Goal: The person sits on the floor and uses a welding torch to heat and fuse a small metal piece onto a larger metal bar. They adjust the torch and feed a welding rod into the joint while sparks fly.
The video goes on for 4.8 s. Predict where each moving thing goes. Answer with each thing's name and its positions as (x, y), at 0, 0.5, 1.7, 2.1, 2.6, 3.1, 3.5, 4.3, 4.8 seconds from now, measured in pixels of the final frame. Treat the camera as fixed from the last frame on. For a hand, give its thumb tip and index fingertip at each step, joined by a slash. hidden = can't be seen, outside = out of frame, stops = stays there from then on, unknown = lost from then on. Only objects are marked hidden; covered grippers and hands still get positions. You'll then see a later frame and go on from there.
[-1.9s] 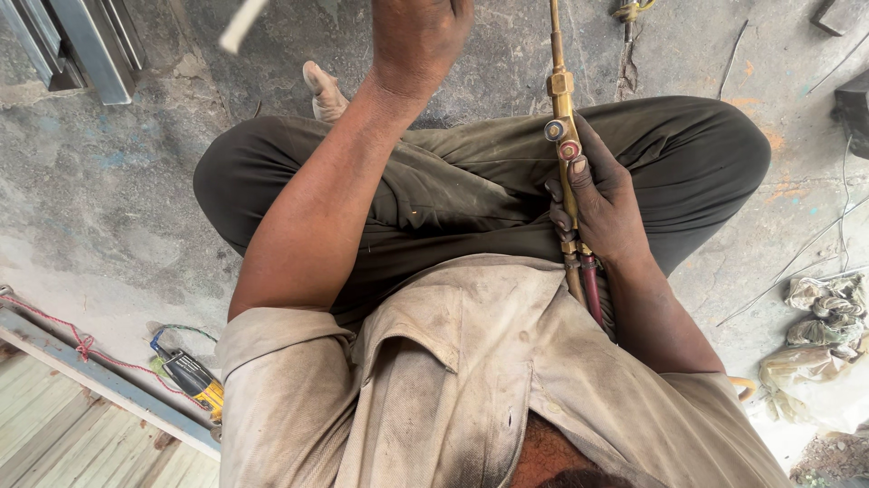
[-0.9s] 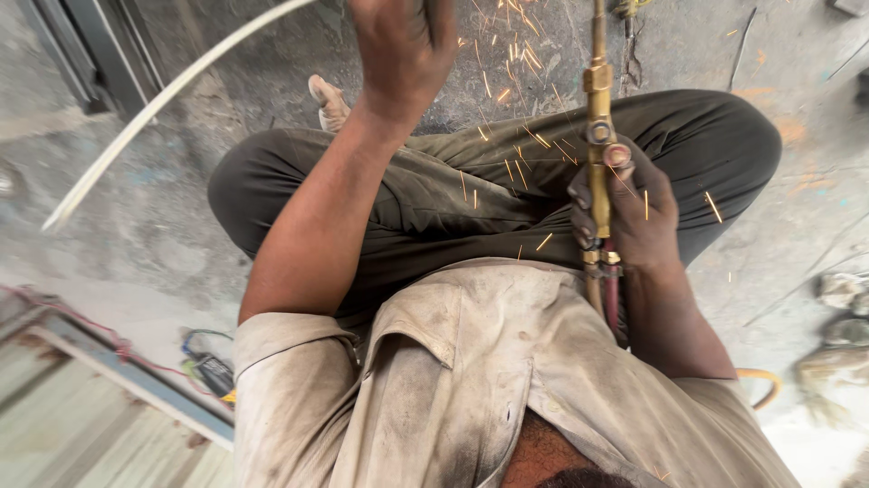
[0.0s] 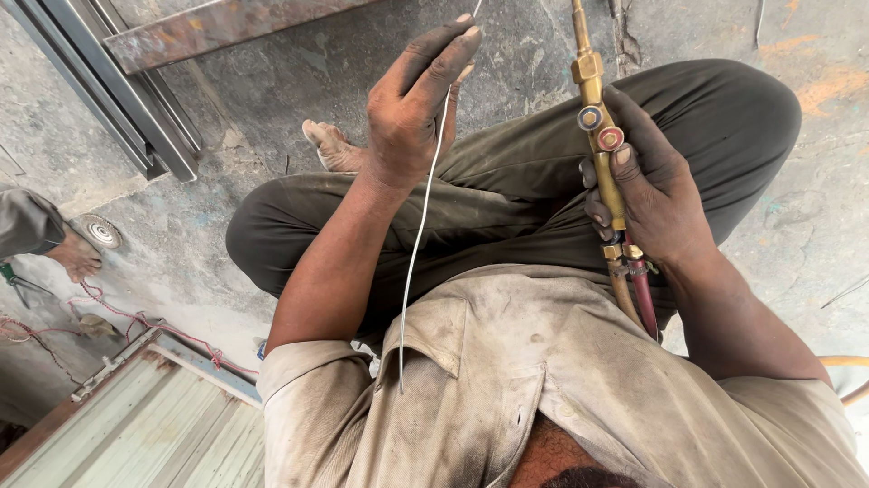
thin silver welding rod: (433, 168) (440, 170) (450, 170) (451, 167) (452, 164) (452, 171) (456, 174) (468, 168) (469, 171)
left hand: (463, 63)/(478, 37) (467, 67)/(484, 43) (476, 69)/(493, 46) (474, 69)/(494, 44) (477, 69)/(495, 44) (479, 73)/(500, 51) (482, 75)/(500, 53) (471, 75)/(497, 51) (472, 75)/(497, 49)
right hand: (621, 149)/(606, 90) (616, 148)/(601, 113) (621, 144)/(597, 97) (618, 144)/(592, 101) (614, 143)/(592, 99) (613, 142)/(591, 97) (618, 146)/(595, 94) (610, 157)/(590, 103) (608, 156)/(588, 101)

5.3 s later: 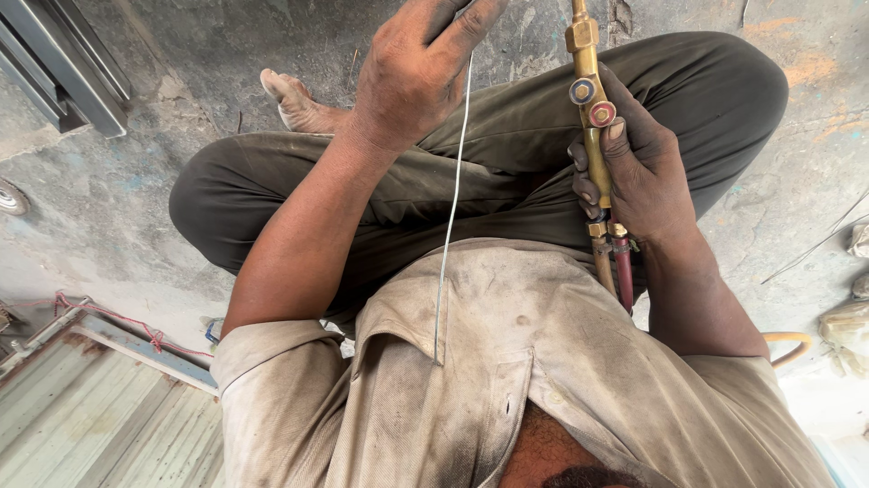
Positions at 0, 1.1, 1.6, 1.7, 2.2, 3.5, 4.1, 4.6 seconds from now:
thin silver welding rod: (463, 136) (464, 140) (464, 141) (464, 141) (465, 144) (464, 138) (465, 139) (432, 144)
left hand: (462, 24)/outside (461, 23)/outside (461, 28)/outside (460, 28)/outside (465, 27)/outside (457, 26)/(492, 2) (460, 29)/(494, 2) (445, 21)/(459, 8)

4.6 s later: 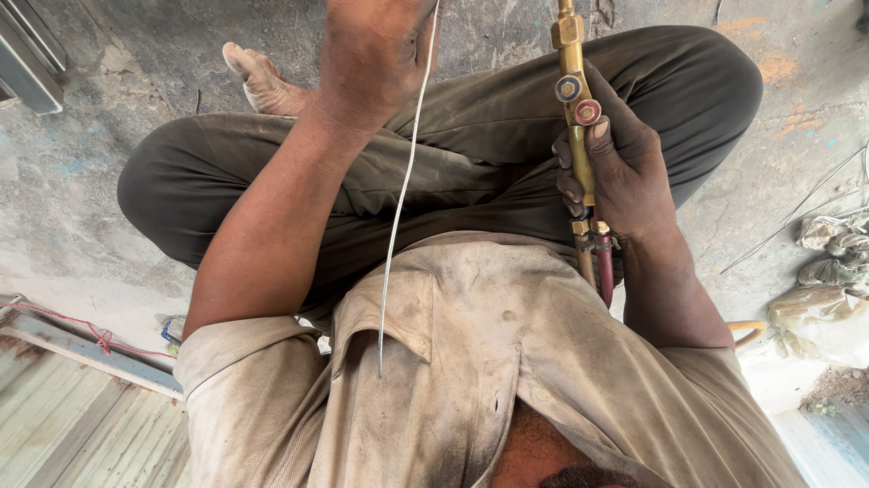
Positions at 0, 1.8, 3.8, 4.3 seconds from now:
brass gas welding torch: (576, 100) (597, 100) (584, 94) (602, 99)
left hand: outside outside/(438, 4) unknown
right hand: (597, 124)/(580, 66) (623, 128)/(607, 59) (605, 119)/(592, 66) (634, 128)/(618, 79)

